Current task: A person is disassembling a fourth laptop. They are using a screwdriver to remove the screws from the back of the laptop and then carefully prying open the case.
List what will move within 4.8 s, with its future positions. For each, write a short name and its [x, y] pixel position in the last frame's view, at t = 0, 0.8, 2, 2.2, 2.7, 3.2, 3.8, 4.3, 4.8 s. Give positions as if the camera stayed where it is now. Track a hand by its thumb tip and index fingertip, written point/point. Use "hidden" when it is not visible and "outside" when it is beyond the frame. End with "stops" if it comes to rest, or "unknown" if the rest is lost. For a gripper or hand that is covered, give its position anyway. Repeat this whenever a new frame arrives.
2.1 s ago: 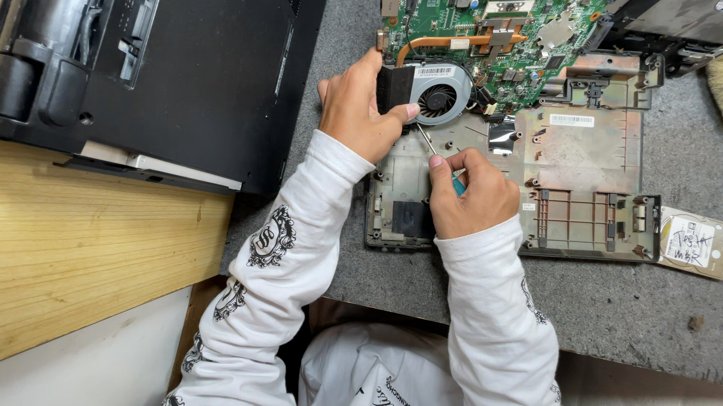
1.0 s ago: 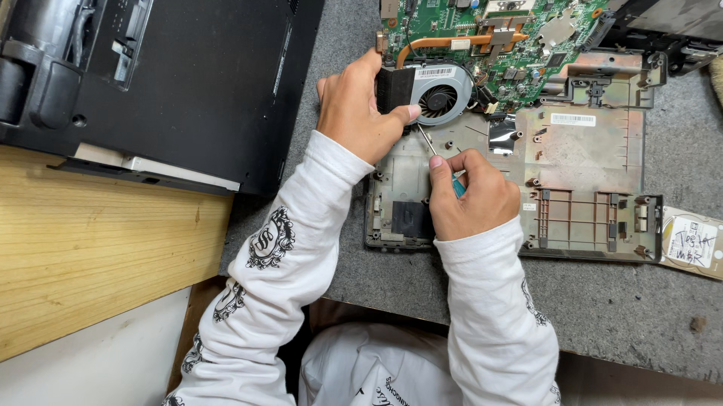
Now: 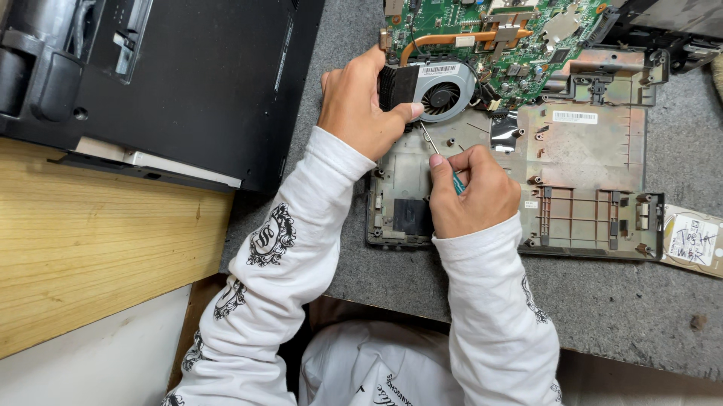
small teal-handled screwdriver: [447, 168] [443, 164] [469, 153] [467, 150] [465, 148] [466, 148] [461, 155] [460, 153] [441, 162]
left hand: [419, 111]/[401, 77] [420, 110]/[400, 77] [446, 99]/[458, 94] [449, 94]/[454, 98] [449, 84]/[446, 95] [454, 86]/[448, 95] [439, 96]/[437, 109] [416, 68]/[428, 72] [416, 104]/[383, 58]
right hand: [438, 159]/[452, 178] [428, 162]/[452, 169] [475, 147]/[456, 164] [473, 147]/[454, 163] [470, 147]/[454, 162] [472, 147]/[455, 162] [462, 155]/[452, 168] [461, 153]/[450, 168] [441, 157]/[441, 182]

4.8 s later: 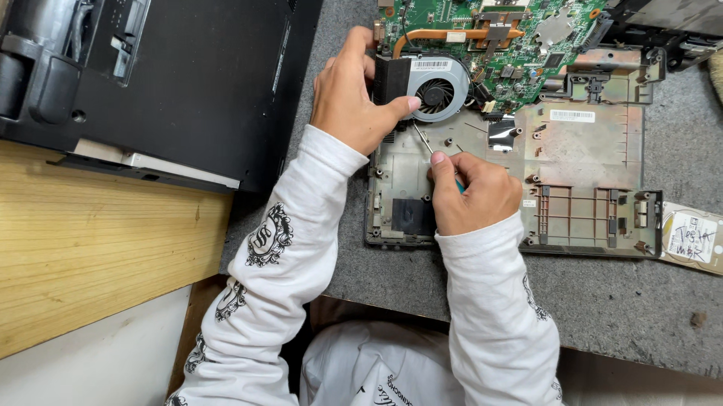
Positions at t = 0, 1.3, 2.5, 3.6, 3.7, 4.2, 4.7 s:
green motherboard with cooling fan: [472, 43] [479, 53] [483, 60] [480, 52] [480, 51] [476, 47] [475, 47]
left hand: [413, 104]/[379, 59] [416, 105]/[395, 69] [416, 106]/[400, 72] [416, 103]/[405, 58] [416, 103]/[406, 56] [415, 101]/[405, 61] [416, 101]/[403, 63]

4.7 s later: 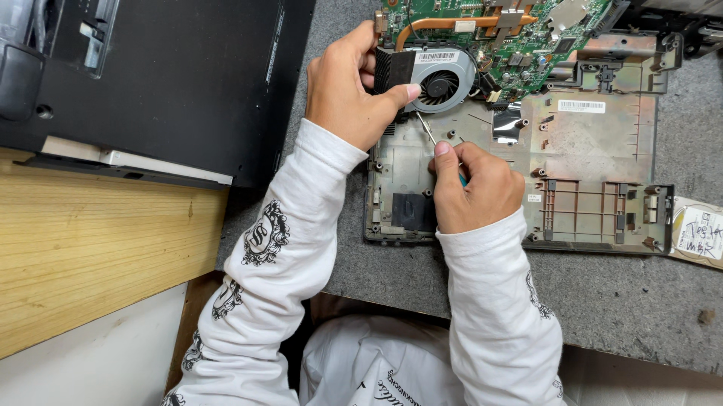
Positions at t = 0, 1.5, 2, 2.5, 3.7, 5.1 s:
small teal-handled screwdriver: [442, 152] [456, 145] [464, 137] [464, 138] [441, 153] [441, 152]
left hand: [417, 92]/[404, 51] [372, 25]/[361, 31] [448, 77]/[447, 101] [448, 78]/[450, 96] [418, 100]/[377, 49] [421, 103]/[392, 55]
right hand: [442, 147]/[440, 174] [459, 140]/[444, 158] [471, 141]/[456, 152] [472, 141]/[456, 157] [443, 147]/[440, 175] [442, 147]/[439, 172]

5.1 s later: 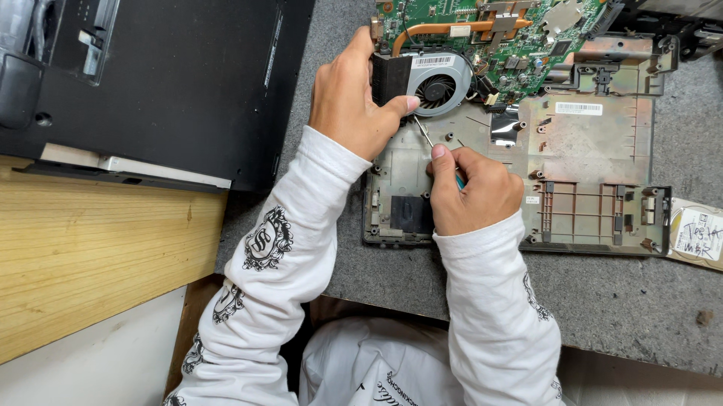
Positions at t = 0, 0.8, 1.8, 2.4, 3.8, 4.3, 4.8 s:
left hand: [418, 105]/[389, 58] [418, 104]/[386, 59] [421, 104]/[394, 48] [422, 103]/[397, 45] [421, 103]/[398, 64] [423, 100]/[371, 82] [423, 102]/[378, 86]
right hand: [439, 149]/[436, 174] [438, 148]/[435, 175] [427, 158]/[447, 163] [424, 162]/[444, 166] [433, 148]/[444, 170] [431, 149]/[451, 161] [427, 163]/[446, 167]

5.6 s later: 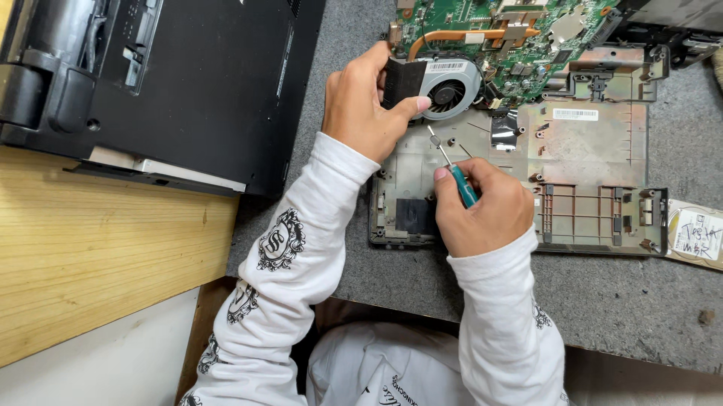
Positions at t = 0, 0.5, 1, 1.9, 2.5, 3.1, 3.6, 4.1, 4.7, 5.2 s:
small teal-handled screwdriver: [453, 168] [524, 196] [553, 255] [539, 292] [536, 286] [532, 178] [508, 150] [493, 148] stops
green motherboard with cooling fan: [491, 44] [521, 44] [521, 44] [521, 44] [521, 44] [521, 44] [493, 37] stops
left hand: [426, 103]/[396, 84] [463, 127]/[456, 108] [537, 240]/[539, 244] [495, 237]/[513, 237] [494, 242]/[518, 240] [454, 187]/[457, 148] [462, 107]/[388, 28] [457, 110]/[396, 45] [456, 111]/[400, 50] [460, 110]/[398, 58]
right hand: [441, 173]/[448, 178] [523, 208]/[494, 204] [550, 273]/[532, 250] [540, 299]/[529, 285] [540, 297]/[519, 280] [530, 187]/[527, 188] [506, 156]/[506, 158] [490, 154]/[491, 155] stops

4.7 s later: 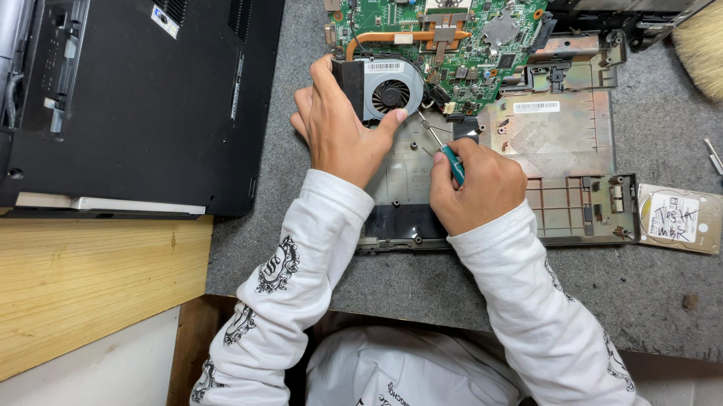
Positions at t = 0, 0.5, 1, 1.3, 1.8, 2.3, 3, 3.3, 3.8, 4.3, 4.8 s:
small teal-handled screwdriver: [445, 149] [444, 149] [444, 152] [444, 151] [445, 152] [445, 152] [444, 152] [448, 152] [421, 164] [405, 164] [415, 167]
green motherboard with cooling fan: [419, 45] [418, 46] [419, 47] [419, 47] [418, 49] [420, 48] [419, 49] [417, 45] [417, 45] [415, 55] [413, 68]
left hand: [403, 118]/[339, 66] [406, 117]/[337, 73] [408, 117]/[338, 76] [408, 117]/[337, 77] [408, 119]/[335, 74] [408, 119]/[337, 75] [407, 119]/[336, 75] [372, 91]/[316, 46] [364, 121]/[330, 69] [365, 119]/[338, 96] [367, 112]/[343, 80]
right hand: [442, 157]/[449, 157] [441, 159]/[448, 155] [441, 160]/[447, 156] [441, 159]/[447, 156] [441, 157]/[447, 158] [442, 157]/[447, 158] [440, 156]/[447, 160] [444, 158]/[447, 157] [421, 168]/[418, 158] [403, 170]/[405, 157] [414, 172]/[412, 161]

